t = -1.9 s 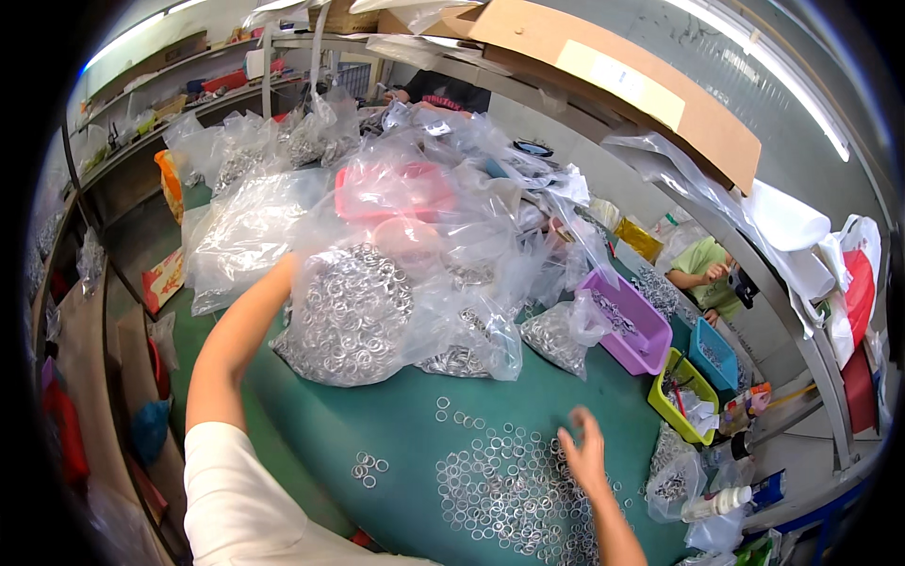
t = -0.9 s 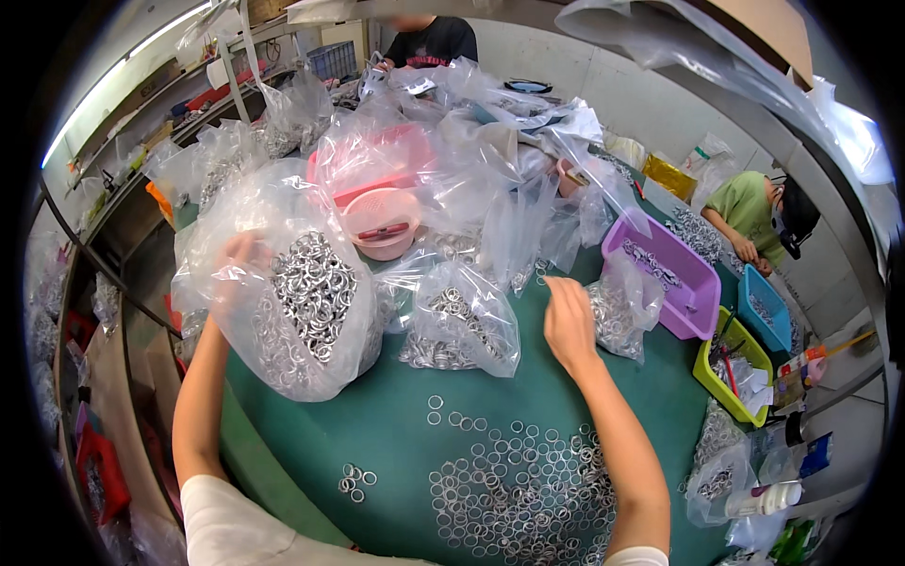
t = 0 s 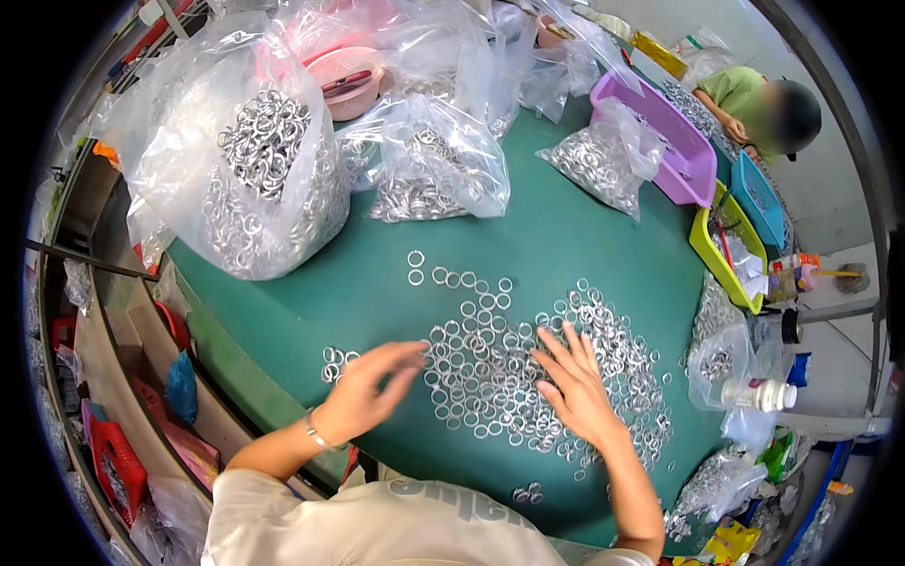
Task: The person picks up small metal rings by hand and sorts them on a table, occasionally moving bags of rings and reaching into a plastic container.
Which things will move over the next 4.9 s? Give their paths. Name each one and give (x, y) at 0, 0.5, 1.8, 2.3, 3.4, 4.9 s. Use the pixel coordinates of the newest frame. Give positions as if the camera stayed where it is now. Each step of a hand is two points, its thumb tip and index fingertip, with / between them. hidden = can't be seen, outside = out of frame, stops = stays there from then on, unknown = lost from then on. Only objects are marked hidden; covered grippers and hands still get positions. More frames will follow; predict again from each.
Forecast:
left hand: (412, 372)/(424, 347) (496, 421)/(518, 396) (522, 418)/(539, 402) (521, 442)/(540, 428) (540, 416)/(554, 406) (576, 343)/(586, 340)
right hand: (539, 384)/(537, 351) (494, 503)/(509, 472) (548, 434)/(560, 425) (569, 442)/(576, 440) (572, 369)/(602, 337) (588, 437)/(593, 430)

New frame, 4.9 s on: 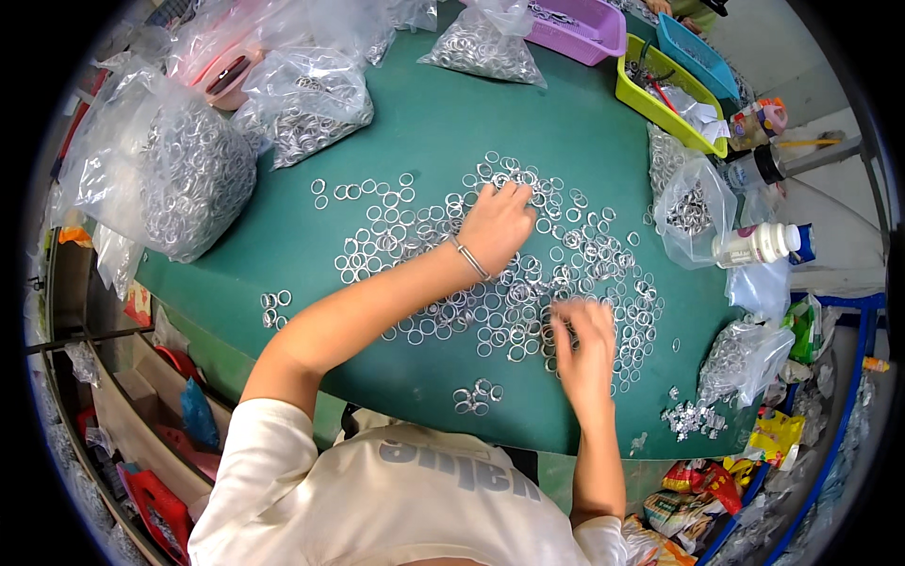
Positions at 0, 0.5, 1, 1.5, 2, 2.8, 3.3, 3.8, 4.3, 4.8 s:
left hand: (513, 224)/(525, 219) (475, 382)/(490, 373) (520, 289)/(524, 279) (487, 397)/(494, 385) (555, 316)/(574, 300) (562, 256)/(585, 249) (556, 237)/(559, 234) (550, 237)/(560, 233) (536, 254)/(545, 249) (542, 271)/(554, 261)
right hand: (555, 323)/(557, 313) (548, 299)/(551, 289) (544, 295)/(549, 287) (543, 358)/(549, 346) (569, 320)/(576, 304) (634, 308)/(644, 291) (603, 295)/(608, 287) (612, 296)/(606, 286) (586, 374)/(591, 370) (593, 309)/(600, 304)

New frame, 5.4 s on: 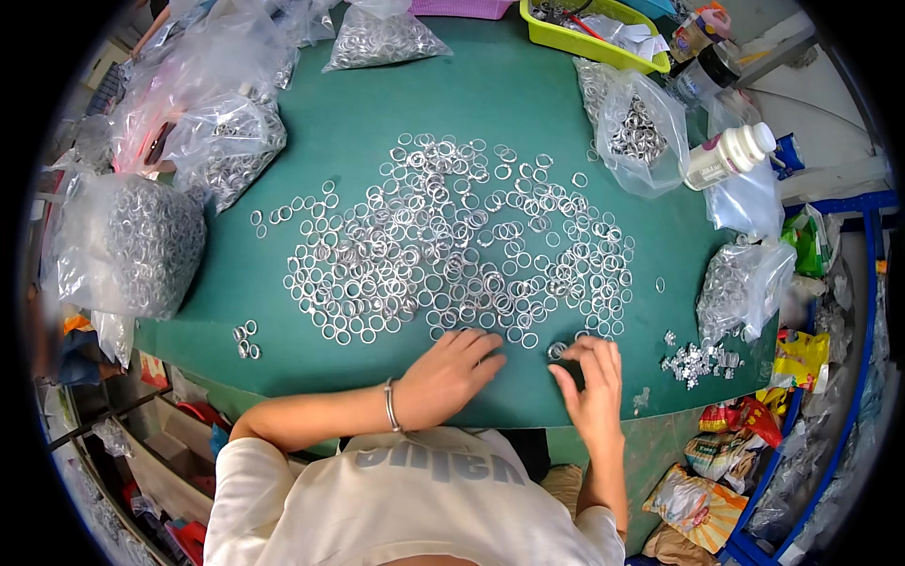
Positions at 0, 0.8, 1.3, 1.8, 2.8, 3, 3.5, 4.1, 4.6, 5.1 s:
left hand: (483, 376)/(503, 355) (504, 361)/(511, 342) (546, 396)/(560, 365) (486, 311)/(485, 296) (420, 293)/(415, 268) (420, 274)/(414, 254) (394, 273)/(392, 265) (444, 296)/(442, 287) (478, 374)/(484, 354) (399, 337)/(396, 324)
right hand: (553, 367)/(567, 354) (561, 363)/(567, 344) (568, 387)/(574, 371) (511, 305)/(509, 285) (519, 286)/(515, 271) (458, 260)/(450, 238) (447, 267)/(444, 260) (547, 313)/(541, 297) (540, 338)/(536, 321) (475, 311)/(470, 299)

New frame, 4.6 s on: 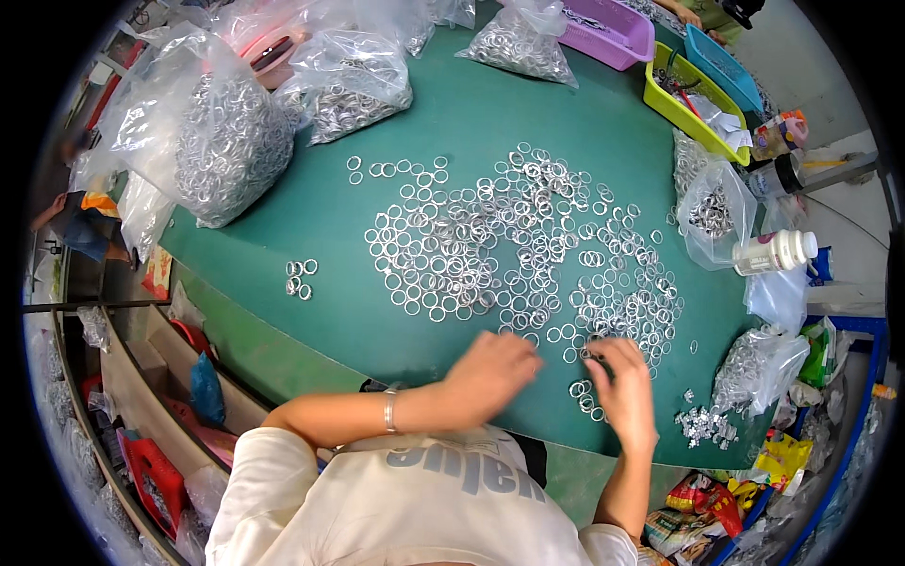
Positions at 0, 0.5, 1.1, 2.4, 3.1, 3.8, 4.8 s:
small silver metal ring: hidden (471, 316) (403, 327) (374, 324) stops
left hand: (523, 381)/(536, 365) (464, 325)/(469, 312) (402, 331)/(405, 320) (486, 221)/(485, 216) (447, 382)/(445, 345) (485, 305)/(501, 271) (521, 170)/(529, 153)
right hand: (589, 365)/(592, 349) (544, 323)/(544, 310) (487, 322)/(491, 297) (501, 314)/(501, 306) (472, 364)/(474, 346) (562, 284)/(576, 248) (554, 201)/(569, 171)

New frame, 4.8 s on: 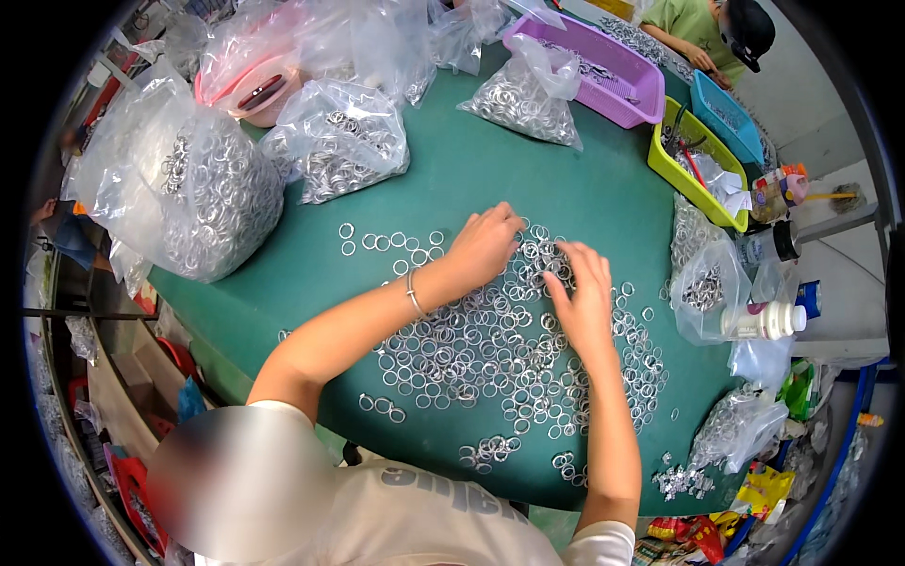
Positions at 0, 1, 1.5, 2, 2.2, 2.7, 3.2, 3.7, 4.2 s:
left hand: (513, 242)/(523, 225) (521, 256)/(526, 252) (522, 250)/(531, 247) (512, 251)/(520, 255) (509, 243)/(518, 243) (529, 267)/(534, 265) (486, 431)/(496, 420) (495, 475)/(515, 456) (505, 465)/(519, 443)
right hand: (545, 278)/(562, 248) (563, 269)/(566, 244) (566, 278)/(571, 269) (572, 277)/(575, 273) (591, 268)/(580, 267) (586, 286)/(584, 286) (521, 447)/(527, 441) (520, 411)/(517, 389) (559, 348)/(558, 331)

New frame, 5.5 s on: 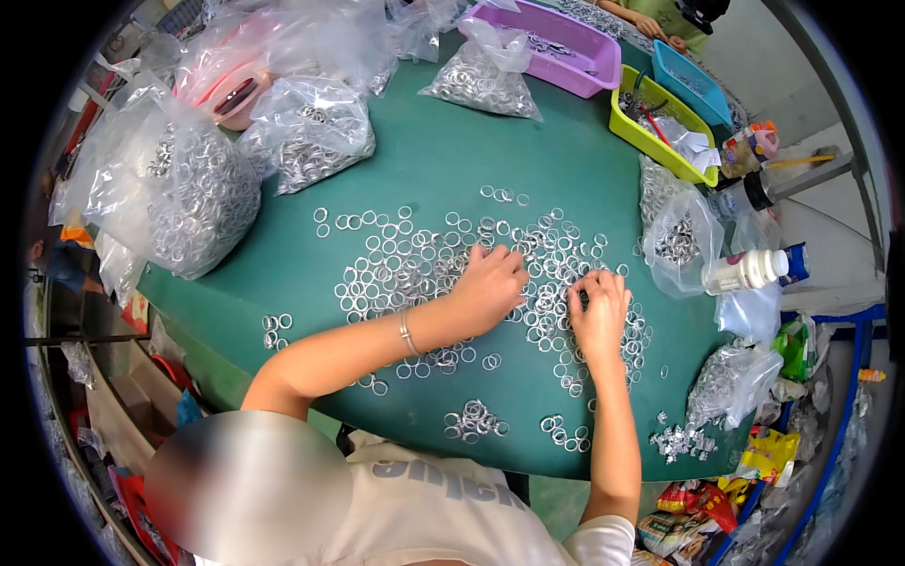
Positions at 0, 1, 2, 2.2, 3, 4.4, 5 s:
left hand: (514, 300)/(523, 283) (526, 271)/(535, 258) (501, 296)/(510, 295) (491, 346)/(499, 345) (468, 290)/(481, 283) (476, 262)/(484, 259) (445, 253)/(459, 245)
right hand: (575, 292)/(579, 287) (561, 313)/(565, 310) (542, 352)/(554, 344) (527, 380)/(531, 370) (502, 397)/(505, 371) (528, 283)/(525, 277) (536, 276)/(517, 275)

